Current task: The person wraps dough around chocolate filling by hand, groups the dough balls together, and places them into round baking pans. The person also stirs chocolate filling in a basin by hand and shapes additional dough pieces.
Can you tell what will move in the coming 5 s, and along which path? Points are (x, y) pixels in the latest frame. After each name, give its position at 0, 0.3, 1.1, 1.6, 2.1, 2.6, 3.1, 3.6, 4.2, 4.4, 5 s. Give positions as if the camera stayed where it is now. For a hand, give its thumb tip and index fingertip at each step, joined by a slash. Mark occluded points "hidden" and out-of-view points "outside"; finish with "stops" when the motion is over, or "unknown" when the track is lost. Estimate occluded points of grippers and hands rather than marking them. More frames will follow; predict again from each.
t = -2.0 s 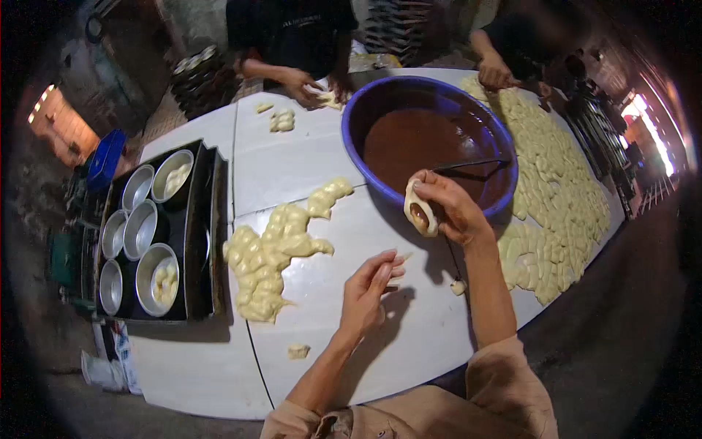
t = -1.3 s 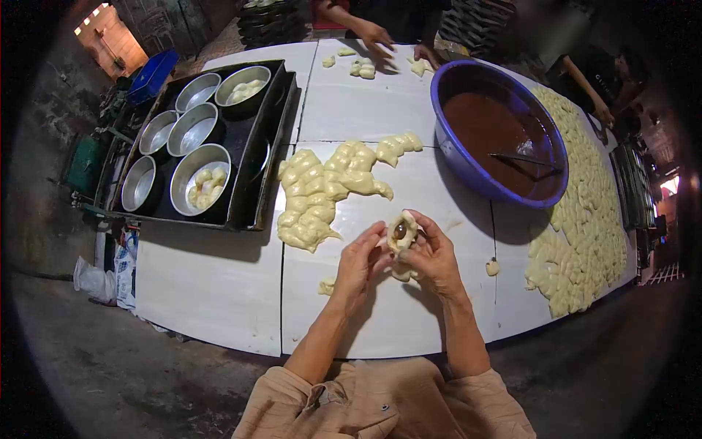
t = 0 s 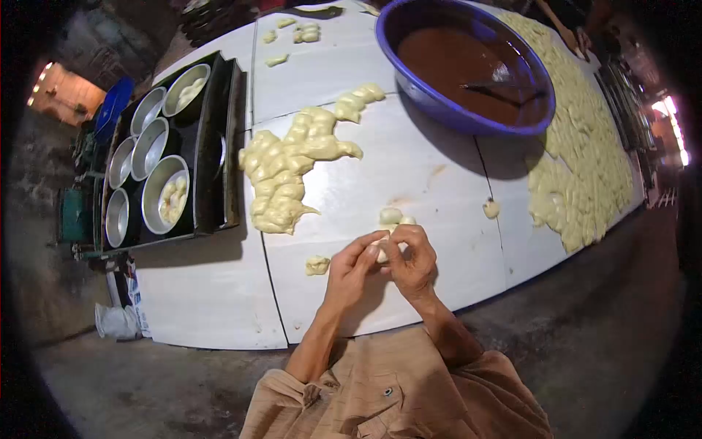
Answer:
chocolate-filled dough piece: (384, 250) (389, 275) (403, 240) stops
chocolate-filled dough piece: hidden hidden hidden hidden hidden hidden (544, 214) (543, 211) (541, 205) (539, 206) (506, 261)
left hand: (378, 249)/(386, 238) (385, 258)/(390, 260) (332, 233)/(326, 223) (265, 242)/(261, 238) (266, 233)/(255, 215) (269, 240)/(261, 228) (523, 238)/(518, 228) (543, 215)/(534, 207) (540, 203)/(550, 198) (536, 199)/(546, 196) (518, 238)/(500, 254)
right hand: (384, 244)/(397, 237) (390, 279)/(394, 268) (371, 182)/(381, 176) (341, 183)/(349, 173) (293, 234)/(296, 222) (360, 236)/(364, 219) (551, 237)/(555, 235) (539, 227)/(545, 223) (537, 212)/(552, 204) (538, 213)/(544, 208) (495, 282)/(502, 266)

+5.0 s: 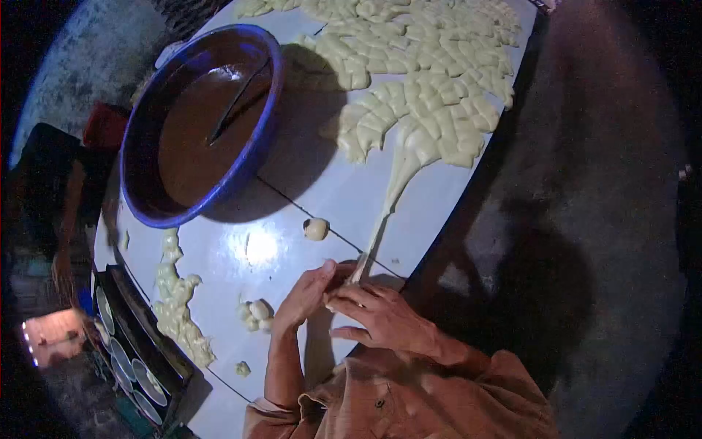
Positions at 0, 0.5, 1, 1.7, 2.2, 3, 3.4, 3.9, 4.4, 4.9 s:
chocolate-filled dough piece: (349, 285) (289, 346) (249, 378) (215, 393) (212, 385) (198, 336) (222, 351) (206, 288) (175, 332) (175, 199)
chocolate-filled dough piece: hidden hidden hidden hidden hidden hidden (195, 323) (209, 310) stops
left hand: (334, 261)/(351, 270) (279, 344)/(283, 332) (251, 388)/(232, 370) (213, 399)/(214, 386) (205, 383)/(213, 375) (197, 336)/(198, 333) (190, 323)/(189, 321) (216, 320)/(167, 309) (172, 335)/(163, 292) (204, 302)/(199, 281)
right hand: (339, 325)/(335, 304) (311, 332)/(313, 301) (253, 372)/(254, 369) (213, 388)/(212, 378) (206, 379)/(211, 371) (195, 341)/(196, 331) (218, 347)/(221, 343) (211, 292)/(210, 285) (177, 322)/(178, 307) (170, 190)/(178, 186)

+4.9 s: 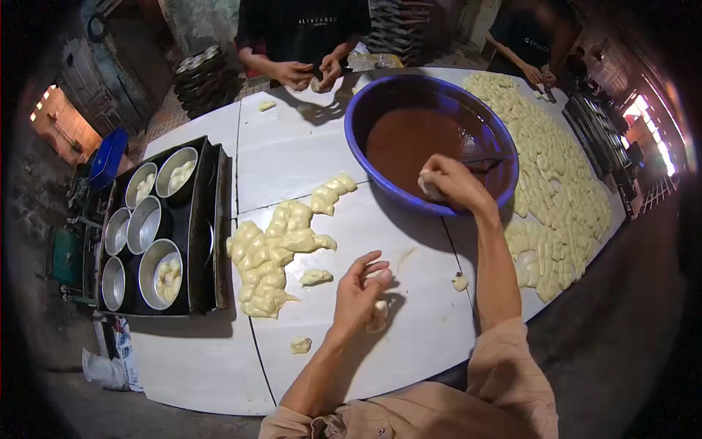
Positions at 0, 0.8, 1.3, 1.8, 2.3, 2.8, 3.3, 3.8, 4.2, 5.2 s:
chocolate-filled dough piece: (430, 188) (378, 256) (348, 263) (357, 292) (344, 332) (347, 322) (362, 328) (355, 328) stops
chocolate-filled dough piece: (317, 278) (317, 278) (317, 278) (317, 278) (317, 278) (317, 278) (317, 278) (314, 276) (315, 303) (381, 289)
left hand: (390, 273)/(381, 253) (360, 255)/(371, 251) (343, 265)/(344, 254) (344, 289)/(349, 276) (339, 324)/(347, 324) (343, 329)/(335, 316) (362, 325)/(342, 304) (303, 303)/(286, 287) (308, 307)/(309, 301) (321, 350)/(281, 318)
right hand: (425, 177)/(425, 179) (388, 252)/(382, 244) (350, 274)/(346, 262) (356, 286)/(359, 277) (346, 346)/(350, 331) (354, 336)/(359, 327) (367, 337)/(371, 325) (311, 281)/(310, 272) (311, 297)/(312, 300) (372, 304)/(371, 279)

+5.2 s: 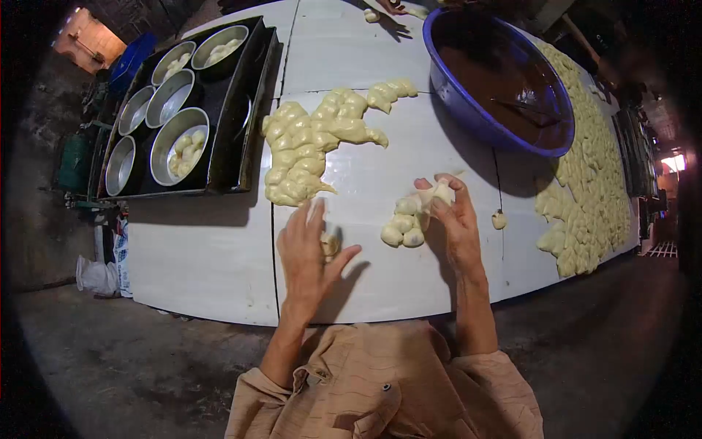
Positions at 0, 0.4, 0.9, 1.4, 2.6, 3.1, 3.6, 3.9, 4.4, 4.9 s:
chocolate-filled dough piece: (438, 194) (408, 196) (452, 169) (487, 110) (400, 175) (397, 186) (385, 212) (389, 209) hidden hidden
cluster of dough balls: (405, 224) (405, 224) (405, 224) (405, 224) (405, 224) (405, 224) (405, 224) (405, 224) (404, 223) (281, 186)
left hand: (356, 250)/(320, 202) (397, 196)/(392, 180) (470, 190)/(436, 152) (431, 184)/(426, 173) (399, 148)/(400, 147) (395, 180)/(403, 171) (357, 192)/(349, 186) (380, 203)/(373, 192) (400, 244)/(381, 195) (288, 213)/(265, 159)
right hand: (433, 203)/(433, 178) (425, 201)/(423, 194) (485, 150)/(479, 138) (486, 105)/(485, 110) (405, 185)/(401, 169) (403, 174)/(409, 166) (388, 206)/(387, 201) (438, 195)/(437, 177) (427, 216)/(432, 195) (285, 177)/(284, 159)

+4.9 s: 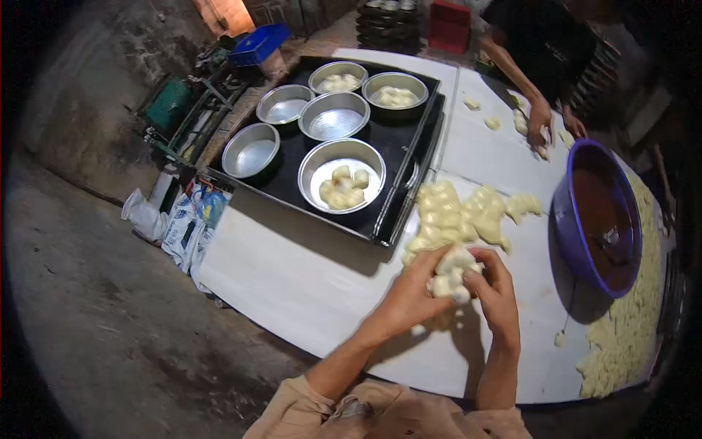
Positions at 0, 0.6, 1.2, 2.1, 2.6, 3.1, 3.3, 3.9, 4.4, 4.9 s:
cluster of dough balls: (454, 274) (336, 126) stops
left hand: (450, 297)/(446, 243) (330, 126)/(330, 109) (335, 168)/(329, 135) (460, 347)/(458, 318) (478, 325)/(479, 290) (573, 378)/(577, 366) (593, 361)/(592, 356) (611, 334)/(609, 322) (606, 329)/(601, 319) (597, 324)/(595, 310)
right hand: (467, 272)/(465, 253) (345, 123)/(342, 110) (482, 289)/(486, 285) (516, 299)/(515, 291) (532, 288)/(538, 276) (571, 390)/(569, 389) (584, 378)/(580, 375) (605, 343)/(597, 343) (603, 340)/(597, 333) (594, 344)/(587, 342)

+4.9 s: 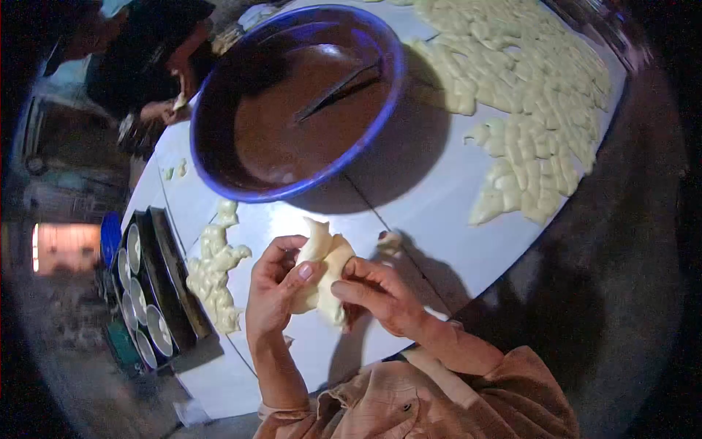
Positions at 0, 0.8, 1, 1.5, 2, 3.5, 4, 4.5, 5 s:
large lump of dough: (322, 274) (316, 287) (307, 286) (310, 286) (293, 280) (309, 279) stops
chocolate-filled dough piece: hidden hidden hidden (336, 255) (331, 265) (286, 247) (310, 161) (399, 140) (461, 194)
dark stirring spatula: (335, 93) (335, 93) (335, 93) (335, 93) (335, 93) (335, 93) (335, 93) (349, 84) (354, 75)
left hand: (311, 262)/(307, 237) (299, 265)/(301, 250) (289, 273)/(288, 262) (285, 267)/(275, 239) (335, 284)/(321, 264) (337, 280)/(294, 233) (302, 294)/(298, 274) (292, 115)/(287, 109) (352, 73)/(342, 68)
right hand: (336, 287)/(330, 290) (318, 267)/(322, 259) (305, 266)/(308, 253) (325, 261)/(330, 243) (326, 278)/(325, 263) (270, 243)/(268, 225) (308, 167)/(316, 158) (402, 102)/(399, 105) (475, 167)/(470, 169)

